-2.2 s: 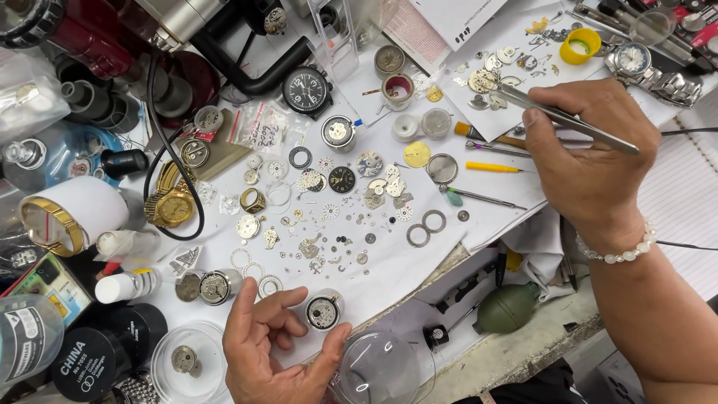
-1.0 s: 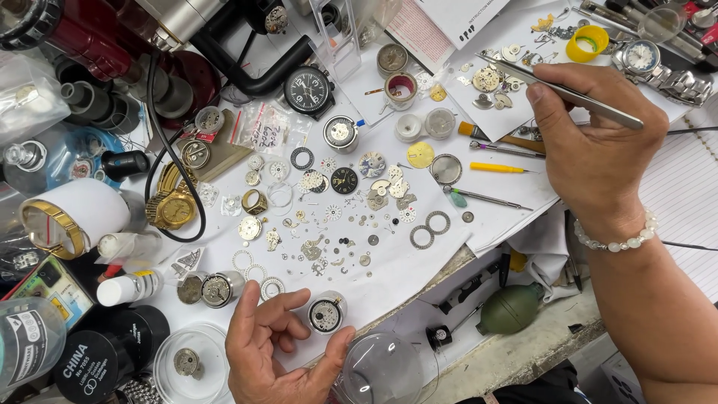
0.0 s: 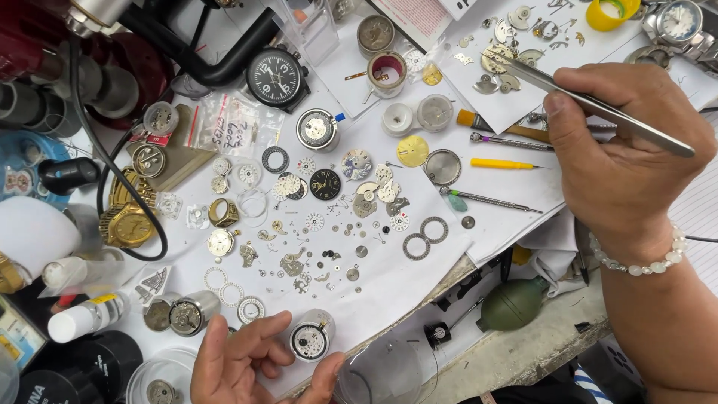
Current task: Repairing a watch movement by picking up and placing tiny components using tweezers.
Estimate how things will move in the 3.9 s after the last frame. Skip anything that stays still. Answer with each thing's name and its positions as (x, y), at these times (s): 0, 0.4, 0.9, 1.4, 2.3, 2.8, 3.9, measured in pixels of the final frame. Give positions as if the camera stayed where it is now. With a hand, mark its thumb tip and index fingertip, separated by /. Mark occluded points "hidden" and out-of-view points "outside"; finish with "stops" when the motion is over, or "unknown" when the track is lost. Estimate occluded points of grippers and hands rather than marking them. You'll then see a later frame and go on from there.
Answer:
steel tweezers: (592, 104) (579, 96) (576, 94) (579, 97) (575, 105) (623, 121) (560, 158)
right hand: (559, 83)/(567, 77) (548, 78)/(558, 71) (547, 78)/(558, 69) (550, 80)/(559, 73) (547, 87)/(554, 80) (585, 90)/(586, 89) (548, 138)/(542, 141)

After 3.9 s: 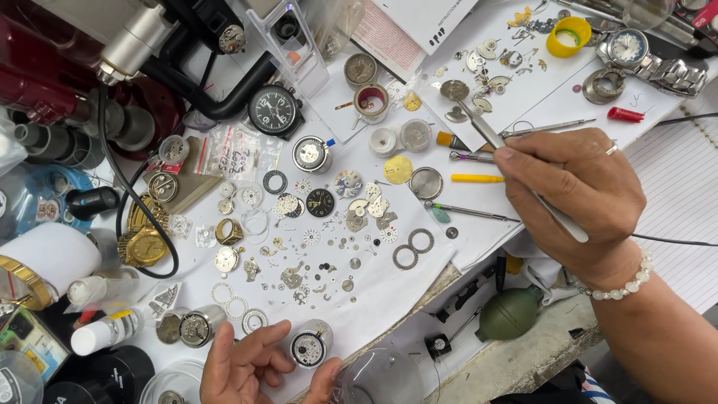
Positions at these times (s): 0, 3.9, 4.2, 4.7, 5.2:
steel tweezers: (522, 171) (544, 122) (493, 201) (416, 319) (403, 334)
watch movement in round metal holder: (309, 348) (309, 348) (309, 348) (268, 364) (267, 367)
right hand: (511, 153)/(504, 156) (525, 107)/(533, 103) unknown

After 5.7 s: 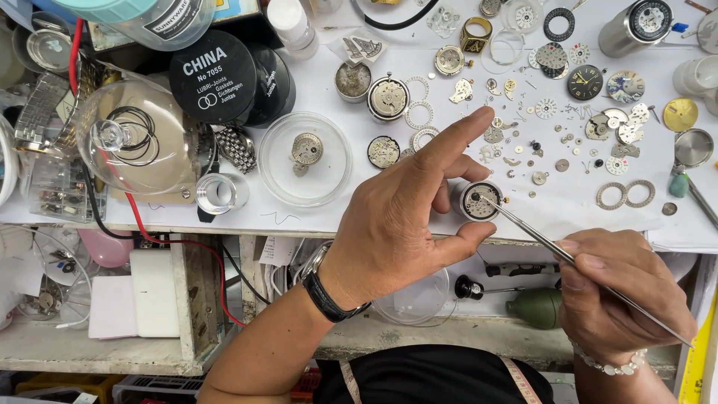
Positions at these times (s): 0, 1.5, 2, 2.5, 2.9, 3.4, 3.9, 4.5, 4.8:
steel tweezers: (583, 267) (579, 270) (580, 271) (579, 271) (579, 272) (579, 271) (577, 271) (598, 275) (655, 237)
watch movement in round metal holder: (480, 201) (478, 202) (479, 201) (478, 202) (479, 201) (479, 202) (478, 202) (483, 200) (496, 197)
right hand: (567, 261)/(588, 259) (563, 262)/(582, 263) (567, 263)/(585, 264) (565, 263)/(582, 265) (563, 263)/(580, 265) (564, 265)/(580, 265) (562, 263)/(579, 267) (578, 257)/(597, 266) (641, 224)/(657, 222)

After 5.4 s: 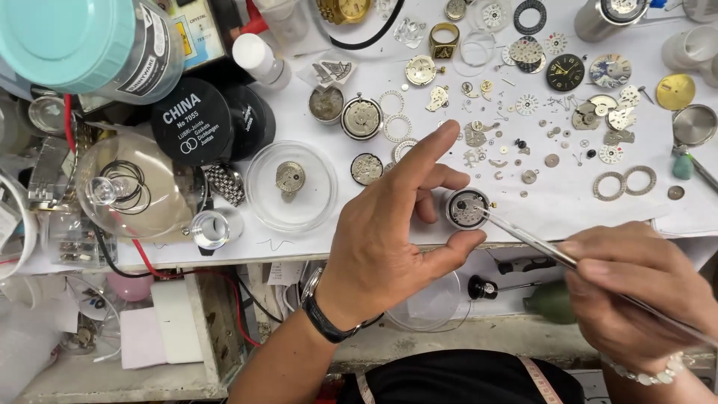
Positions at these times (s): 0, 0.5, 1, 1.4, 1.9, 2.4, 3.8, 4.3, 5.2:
steel tweezers: (592, 274) (652, 258) (653, 248) (646, 247) (673, 242) (692, 267) (573, 281) (572, 280) (567, 286)
right hand: (581, 263)/(599, 265) (636, 245)/(655, 250) (647, 245)/(667, 248) (649, 254)/(666, 250) (686, 265)/(706, 243) (680, 269)/(706, 252) (543, 262)/(555, 254) (543, 260)/(554, 252) (543, 272)/(545, 270)

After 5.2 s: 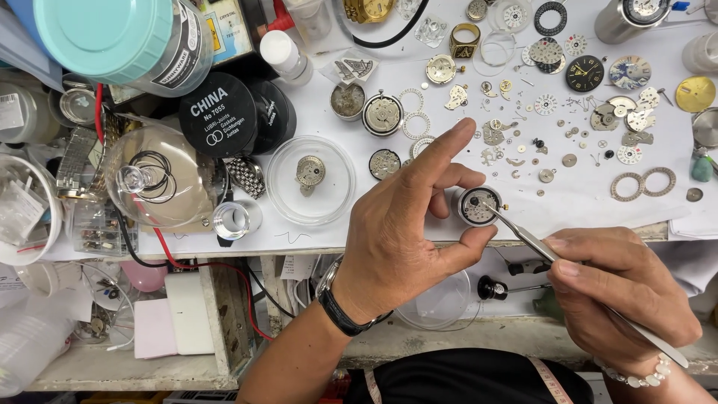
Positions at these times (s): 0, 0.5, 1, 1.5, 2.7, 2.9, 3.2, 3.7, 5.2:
steel tweezers: (583, 283) (587, 283) (587, 282) (586, 281) (584, 282) (584, 282) (590, 281) (666, 222) (664, 266)
left hand: (489, 220)/(461, 138) (488, 222)/(463, 138) (487, 223)/(466, 139) (486, 222)/(464, 137) (488, 223)/(464, 140) (488, 222)/(464, 138) (487, 223)/(465, 138) (498, 228)/(466, 135) (506, 248)/(425, 140)
right hand: (558, 269)/(561, 267) (556, 268)/(563, 264) (555, 267)/(566, 259) (554, 265)/(566, 258) (552, 263)/(564, 259) (551, 263)/(564, 258) (556, 267)/(569, 260) (627, 189)/(638, 185) (642, 265)/(656, 239)

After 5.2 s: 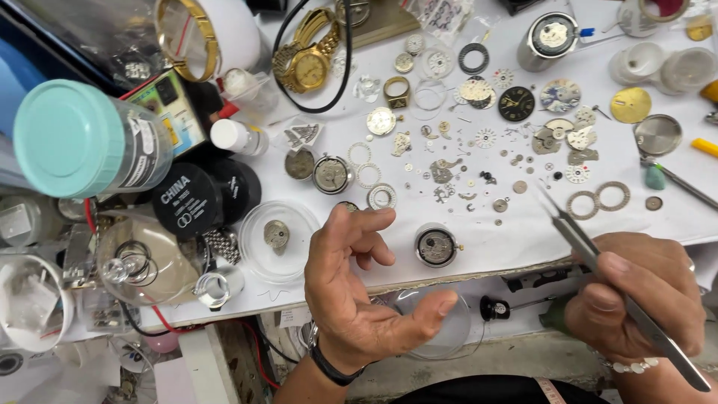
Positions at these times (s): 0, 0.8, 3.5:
steel tweezers: (623, 286) (580, 289) hidden
left hand: (451, 293)/(345, 208) (439, 283)/(353, 208) (376, 375)/(379, 368)
right hand: (601, 287)/(612, 257) (561, 284)/(572, 257) (562, 251)/(553, 229)

